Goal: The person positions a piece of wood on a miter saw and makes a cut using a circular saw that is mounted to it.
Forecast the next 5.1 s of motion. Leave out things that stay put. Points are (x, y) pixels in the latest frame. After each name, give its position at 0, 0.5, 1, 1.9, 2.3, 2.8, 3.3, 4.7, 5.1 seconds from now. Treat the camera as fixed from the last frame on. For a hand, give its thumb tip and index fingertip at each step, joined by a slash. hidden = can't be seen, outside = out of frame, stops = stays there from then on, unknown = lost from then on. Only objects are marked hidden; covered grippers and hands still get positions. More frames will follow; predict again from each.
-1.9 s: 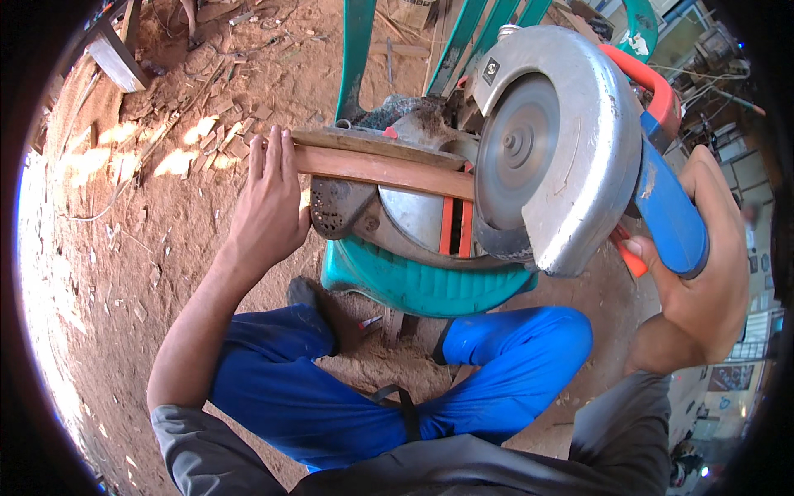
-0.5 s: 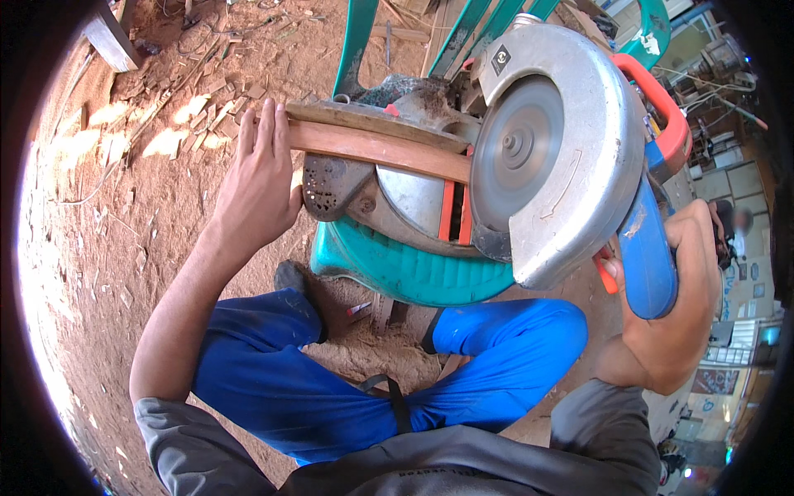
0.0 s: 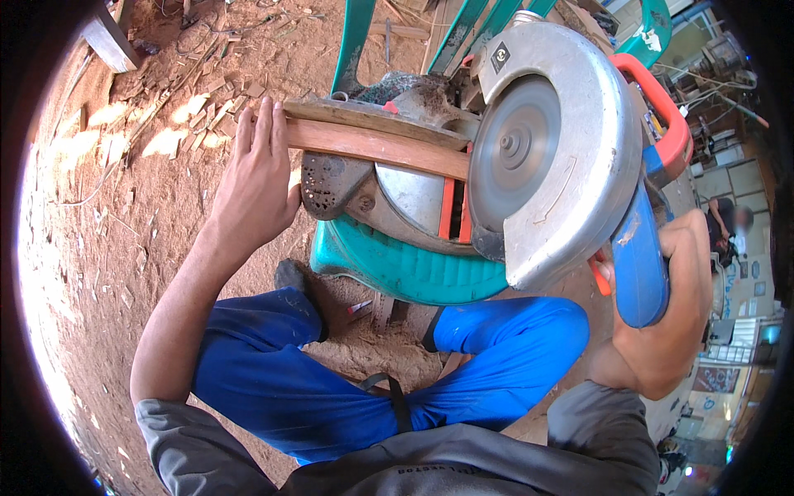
right hand: (625, 281)/(649, 252) (615, 261)/(648, 254) (615, 260)/(640, 257) (611, 260)/(639, 260) (608, 263)/(636, 259) (608, 264)/(634, 262) stops

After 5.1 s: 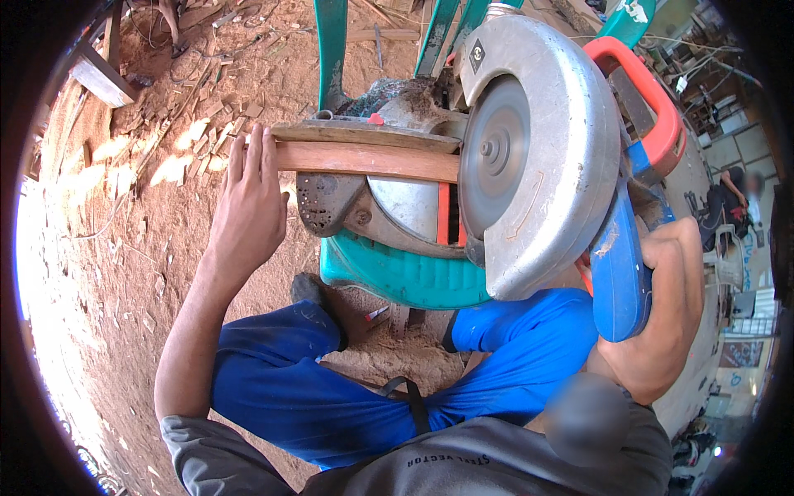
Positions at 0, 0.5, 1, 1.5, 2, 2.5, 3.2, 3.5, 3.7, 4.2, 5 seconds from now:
left hand: (272, 194)/(263, 134) (273, 192)/(263, 132) (274, 196)/(263, 134) (274, 196)/(263, 134) (274, 197)/(264, 134) (274, 196)/(265, 133) (275, 197)/(265, 133) (273, 198)/(265, 133) (274, 197)/(265, 132) (265, 183)/(265, 133) (273, 176)/(264, 134)

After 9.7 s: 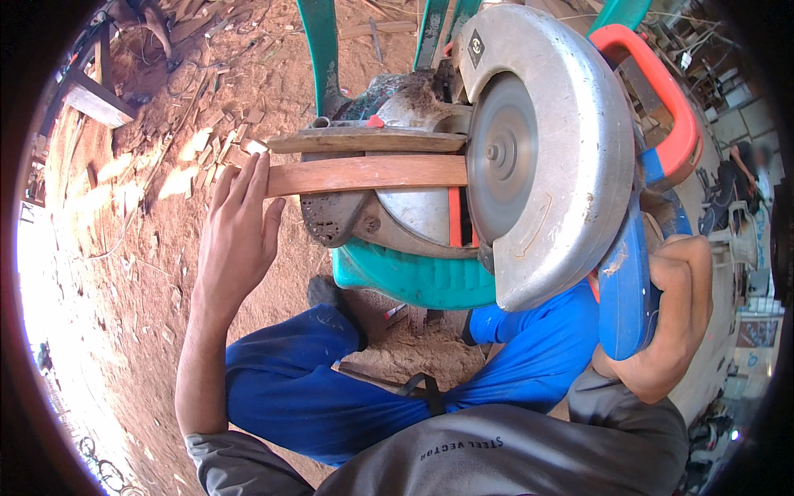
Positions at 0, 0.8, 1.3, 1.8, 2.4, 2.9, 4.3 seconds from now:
left hand: (273, 201)/(264, 152) (273, 205)/(263, 157) (270, 209)/(261, 160) (270, 213)/(260, 163) (272, 214)/(262, 167) (270, 218)/(259, 171) (266, 195)/(260, 153)

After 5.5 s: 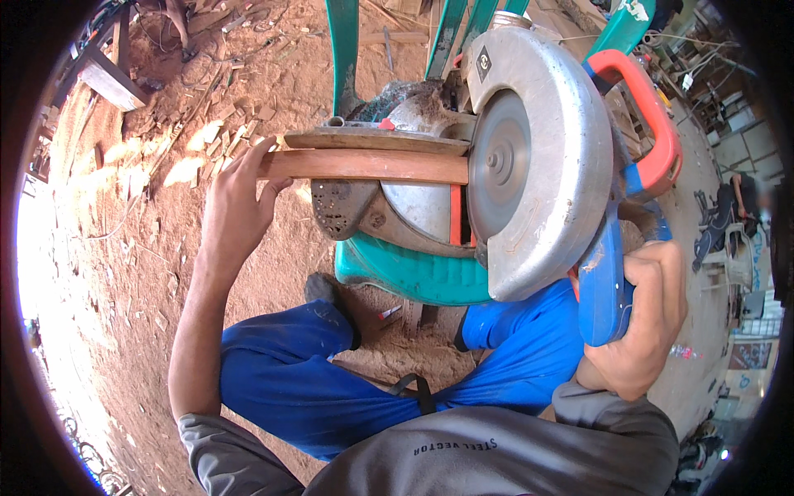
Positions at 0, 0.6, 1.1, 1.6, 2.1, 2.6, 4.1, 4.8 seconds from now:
reddish wooden strip: (359, 165) (359, 165) (360, 166) (361, 166) (361, 166) (361, 166) (340, 156) (341, 162)
left hand: (282, 179)/(272, 139) (281, 179)/(272, 143) (283, 180)/(276, 146) (284, 180)/(276, 147) (283, 180)/(276, 147) (285, 181)/(276, 149) (273, 199)/(272, 177) (263, 194)/(262, 171)
right hand: (595, 279)/(619, 265) (593, 282)/(619, 269) (591, 284)/(618, 266) (594, 280)/(615, 266) (592, 278)/(612, 268) (589, 281)/(610, 268) (591, 297)/(610, 270) (595, 289)/(615, 271)

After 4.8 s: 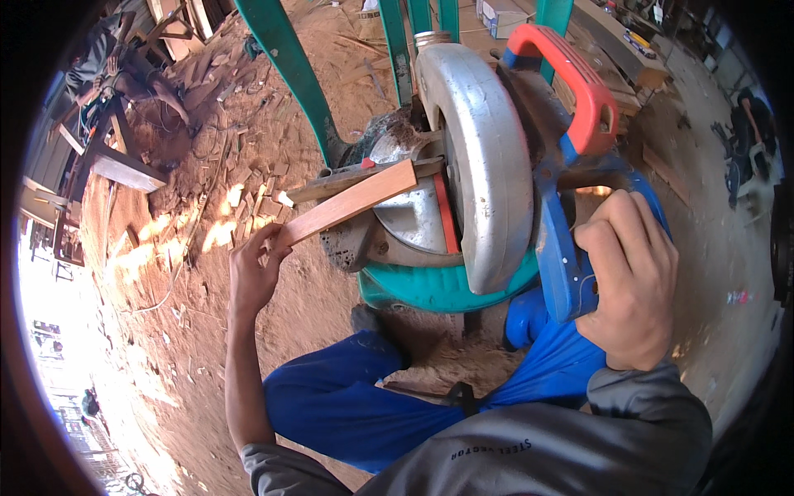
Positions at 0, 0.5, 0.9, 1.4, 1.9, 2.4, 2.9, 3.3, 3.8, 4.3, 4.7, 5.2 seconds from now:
reddish wooden strip: (345, 203) (355, 214) (359, 214) (361, 215) (360, 214) (361, 217) (360, 217) (359, 219) (361, 221) (362, 226) stops
miter saw head with silver guard and blue handle: (499, 169) (505, 159) stops
right hand: (581, 267)/(590, 245) (576, 256)/(591, 237) (571, 255)/(592, 236) (570, 256)/(591, 239) (572, 253)/(595, 237) (572, 256)/(594, 237) (578, 259)/(595, 240) (570, 255)/(593, 236) (569, 256)/(587, 239) stops

